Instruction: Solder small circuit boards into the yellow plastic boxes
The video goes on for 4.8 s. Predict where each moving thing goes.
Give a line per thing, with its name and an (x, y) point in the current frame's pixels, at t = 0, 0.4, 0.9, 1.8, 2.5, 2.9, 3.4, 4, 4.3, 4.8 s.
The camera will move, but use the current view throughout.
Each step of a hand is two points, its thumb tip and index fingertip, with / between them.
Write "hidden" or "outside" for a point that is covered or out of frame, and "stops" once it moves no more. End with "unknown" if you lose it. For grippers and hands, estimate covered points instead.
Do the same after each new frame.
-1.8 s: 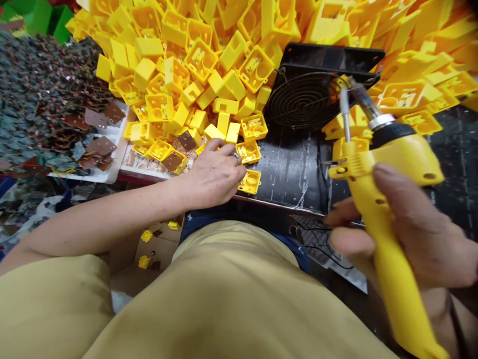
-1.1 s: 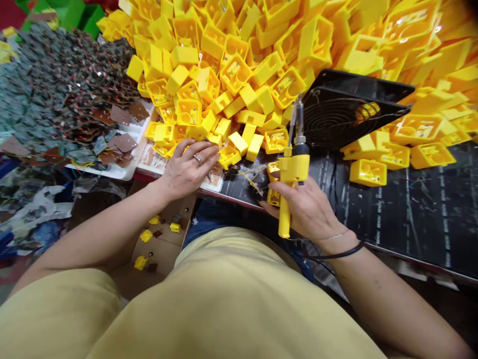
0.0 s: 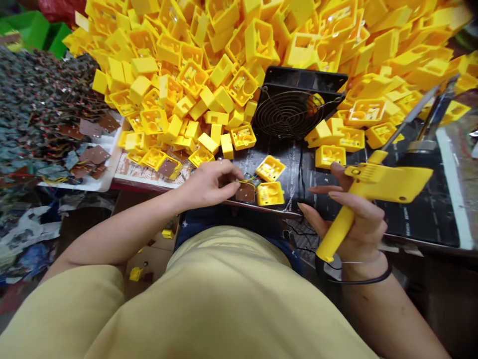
yellow soldering gun: (371, 189) (298, 163) (241, 122) (297, 165) (273, 163) (260, 162) (314, 200) (279, 209) (276, 208) (290, 208)
yellow plastic box: (201, 157) (201, 157) (198, 158) (237, 180) stops
yellow plastic box: (227, 147) (227, 147) (226, 145) (270, 183) (261, 182) (251, 183) (259, 179) stops
right hand: (296, 208)/(329, 193) (256, 189)/(262, 175) (226, 151)/(224, 136) (261, 194)/(265, 172) (244, 199)/(243, 175) (234, 190)/(235, 178) (314, 209)/(328, 180) (271, 216)/(277, 217) (272, 219)/(278, 218) (286, 215)/(290, 218)

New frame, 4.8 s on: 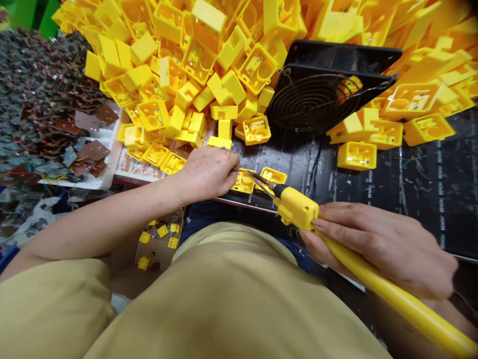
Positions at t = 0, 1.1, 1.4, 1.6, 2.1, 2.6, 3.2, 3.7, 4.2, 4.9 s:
yellow soldering gun: (310, 219) (318, 217) (336, 209) (355, 207) (328, 217) (307, 224) (301, 220) (321, 210) (326, 208) (309, 224)
left hand: (233, 170)/(228, 171) (232, 171)/(227, 172) (235, 171)/(228, 174) (237, 171)/(230, 172) (235, 169)/(231, 169) (228, 180)/(226, 182) (228, 180)/(225, 184) (227, 179)/(225, 183) (224, 183)/(227, 181) (226, 181)/(223, 184)
right hand: (304, 226)/(309, 231) (322, 229)/(317, 232) (322, 223)/(331, 204) (323, 233)/(395, 188) unknown

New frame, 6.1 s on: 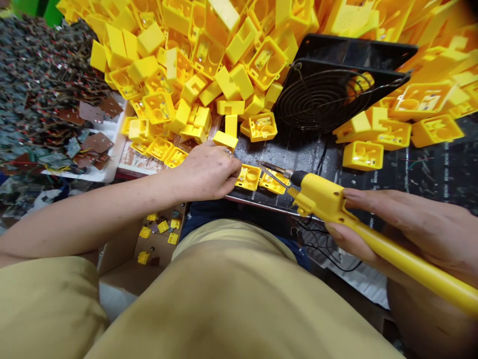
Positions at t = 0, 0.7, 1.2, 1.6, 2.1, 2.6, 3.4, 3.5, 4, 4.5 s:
yellow soldering gun: (332, 205) (329, 208) (311, 212) (295, 213) (291, 213) (300, 215) (306, 215) (307, 214) (329, 211) (358, 187)
left hand: (230, 175)/(225, 178) (226, 171)/(226, 178) (231, 168)/(230, 169) (232, 166)/(228, 166) (233, 165)/(229, 165) (231, 165)/(229, 166) (231, 165)/(228, 167) (232, 165)/(229, 167) (232, 166)/(229, 166) (234, 182)/(244, 164)
right hand: (332, 215)/(339, 181) (338, 227)/(332, 195) (310, 225)/(315, 202) (288, 223)/(296, 223) (284, 226)/(292, 222) (289, 227)/(300, 227) (298, 226)/(307, 228) (302, 224)/(308, 221) (313, 230)/(344, 193) (309, 202)/(317, 185)

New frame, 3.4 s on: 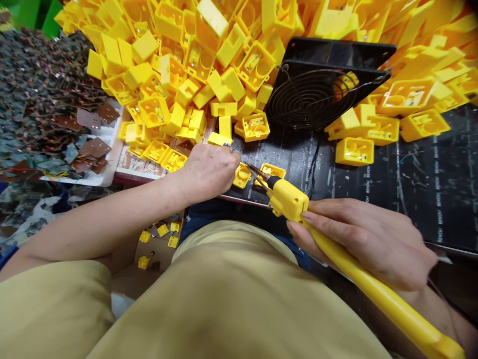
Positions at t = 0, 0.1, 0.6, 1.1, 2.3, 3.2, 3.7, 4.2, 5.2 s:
yellow soldering gun: (299, 210) (300, 210) (319, 204) (347, 181) (290, 169) (274, 165) (295, 183) (326, 209) (314, 181)
yellow plastic box: (271, 176) (271, 176) (271, 176) (271, 176) (259, 178) (251, 178) stops
left hand: (226, 166)/(224, 167) (227, 166)/(225, 168) (228, 166)/(225, 167) (230, 182)/(239, 164) (196, 157)/(196, 161) (230, 170)/(229, 171) (241, 171)/(237, 173) (238, 170)/(235, 172) (243, 167)/(235, 171)
right hand: (292, 222)/(300, 223) (296, 220)/(300, 217) (306, 225)/(330, 186) (303, 198)/(307, 181) (258, 191)/(258, 180) (248, 191)/(249, 175) unknown

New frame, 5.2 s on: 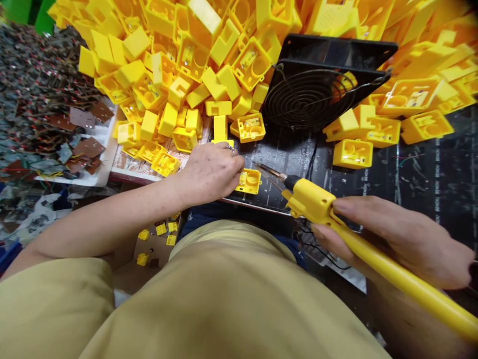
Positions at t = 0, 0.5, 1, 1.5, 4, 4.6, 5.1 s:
yellow soldering gun: (307, 186) (304, 175) (314, 165) (351, 221) (331, 135) (300, 148) (293, 163)
yellow plastic box: (249, 182) (249, 182) (249, 182) (249, 182) (237, 173) (134, 217) hidden
yellow plastic box: (251, 127) (251, 127) (251, 127) (251, 127) (251, 127) (270, 154) (266, 177)
yellow plastic box: (223, 145) (223, 145) (223, 145) (223, 145) (223, 145) (223, 145) (235, 156)
left hand: (237, 169)/(230, 172) (219, 182)/(222, 180) (225, 165)/(223, 170) (230, 171)/(225, 173) (234, 187)/(243, 146) (139, 229)/(166, 190) (230, 169)/(243, 143)

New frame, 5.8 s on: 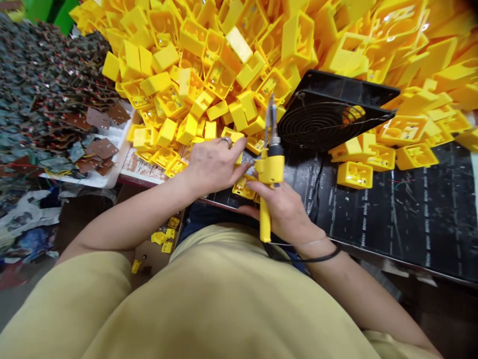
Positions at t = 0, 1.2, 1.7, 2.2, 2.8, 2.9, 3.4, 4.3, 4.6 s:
yellow soldering gun: (269, 176) hidden hidden hidden (295, 161) (291, 164) (318, 189) (287, 215) (305, 211)
yellow plastic box: (245, 186) (262, 193) stops
yellow plastic box: (234, 143) (240, 187) stops
small circuit board with wires: hidden hidden (63, 130) (148, 160) (242, 179) (239, 180) hidden hidden hidden
left hand: (241, 160)/(234, 137) (183, 170)/(186, 174) (53, 120)/(63, 132) (137, 145)/(137, 153) (215, 186)/(230, 164) (223, 176)/(232, 164) (228, 177)/(229, 177) (227, 174)/(225, 175) (228, 174)/(225, 175)

